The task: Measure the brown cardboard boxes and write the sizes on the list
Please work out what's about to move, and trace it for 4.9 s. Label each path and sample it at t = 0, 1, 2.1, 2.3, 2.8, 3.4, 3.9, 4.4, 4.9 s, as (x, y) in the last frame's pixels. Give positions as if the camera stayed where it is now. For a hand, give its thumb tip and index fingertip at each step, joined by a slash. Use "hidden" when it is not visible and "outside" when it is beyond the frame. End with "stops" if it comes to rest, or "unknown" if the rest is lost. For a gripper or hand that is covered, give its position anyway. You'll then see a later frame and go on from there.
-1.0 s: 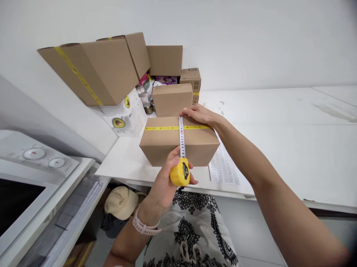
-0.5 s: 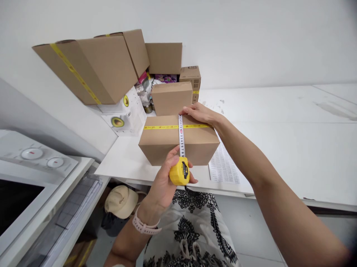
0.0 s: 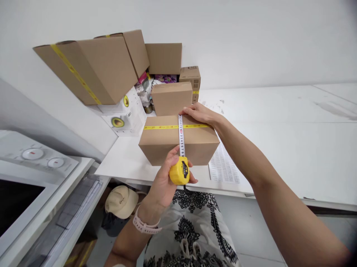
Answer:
yellow tape measure: (180, 172) (213, 209) (214, 145) (209, 142) stops
black and white pen: hidden (249, 149) (263, 138) (267, 135) (261, 141) stops
left hand: (179, 155)/(182, 148) (218, 216)/(215, 188) (211, 148)/(212, 143) (225, 154)/(228, 143) (238, 166)/(235, 151) stops
right hand: (182, 110)/(181, 118) (248, 163)/(254, 161) (261, 135)/(254, 130) (258, 132)/(258, 131) (239, 136)/(241, 138) (239, 142)/(245, 145) stops

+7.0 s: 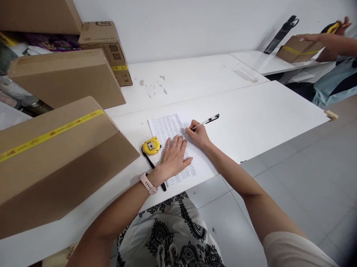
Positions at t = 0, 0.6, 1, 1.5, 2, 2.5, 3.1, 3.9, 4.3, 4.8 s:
black and white pen: (204, 123) (204, 123) (204, 123) (204, 122) (206, 122) (204, 121) (203, 121) (204, 121) (203, 129) (190, 137)
right hand: (187, 130)/(192, 131) (187, 130)/(192, 131) (188, 130)/(193, 131) (188, 130)/(193, 131) (185, 125)/(192, 127) (187, 128)/(193, 130) (187, 128)/(193, 130) (187, 128)/(193, 130) (190, 125)/(191, 125) (197, 124)/(189, 121)

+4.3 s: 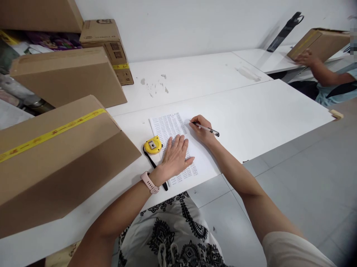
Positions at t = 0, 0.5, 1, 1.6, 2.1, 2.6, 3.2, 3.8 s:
yellow tape measure: (153, 145) (153, 145) (161, 150) outside outside outside outside outside
long brown cardboard box with yellow tape: (63, 161) (63, 161) (63, 161) (63, 161) (66, 196) outside stops
black and white pen: (205, 128) (191, 140) stops
left hand: (193, 156)/(186, 140) (190, 153)/(185, 136) (166, 151)/(163, 131) outside unknown
right hand: (191, 124)/(193, 124) (198, 123)/(190, 120) (199, 123)/(192, 120) (146, 147)/(144, 138) (130, 171)/(136, 149) unknown

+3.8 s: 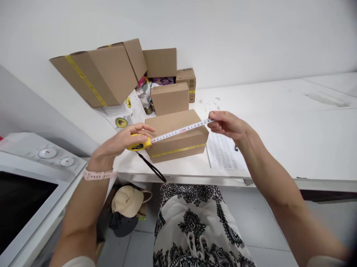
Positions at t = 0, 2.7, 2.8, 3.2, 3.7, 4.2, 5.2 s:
yellow tape measure: (140, 143) (129, 135) (128, 135) (128, 135) (161, 191) (181, 171) (180, 165)
left hand: (152, 139)/(155, 132) (137, 131)/(138, 134) (137, 131)/(138, 134) (137, 133)/(137, 136) (166, 177)/(172, 164) (182, 166)/(179, 155) (181, 158)/(178, 145)

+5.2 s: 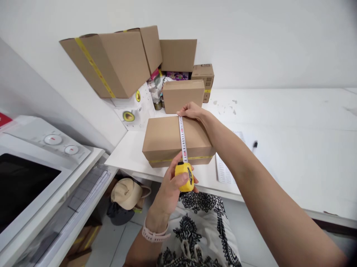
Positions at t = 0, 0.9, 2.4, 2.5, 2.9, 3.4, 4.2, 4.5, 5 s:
yellow tape measure: (185, 177) (175, 174) (169, 199) (170, 194) (179, 188) (189, 200) (187, 202) (204, 210) (251, 185)
left hand: (188, 172)/(186, 152) (175, 170)/(178, 159) (166, 188)/(178, 182) (167, 181)/(180, 178) (173, 173)/(186, 174) (187, 191)/(194, 181) (186, 193)/(189, 175) (218, 226)/(208, 187) (263, 199)/(239, 154)
right hand: (179, 115)/(183, 114) (176, 98)/(183, 99) (207, 117)/(199, 115) (197, 120)/(190, 120) (194, 121)/(186, 120) (192, 117)/(188, 124) (192, 118)/(188, 125) (213, 111)/(210, 109) (264, 174)/(252, 172)

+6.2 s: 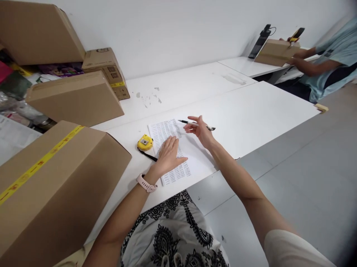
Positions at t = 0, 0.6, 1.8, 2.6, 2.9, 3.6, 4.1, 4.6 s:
right hand: (198, 115)/(188, 122) (180, 128)/(184, 133) (181, 136)/(186, 137) stops

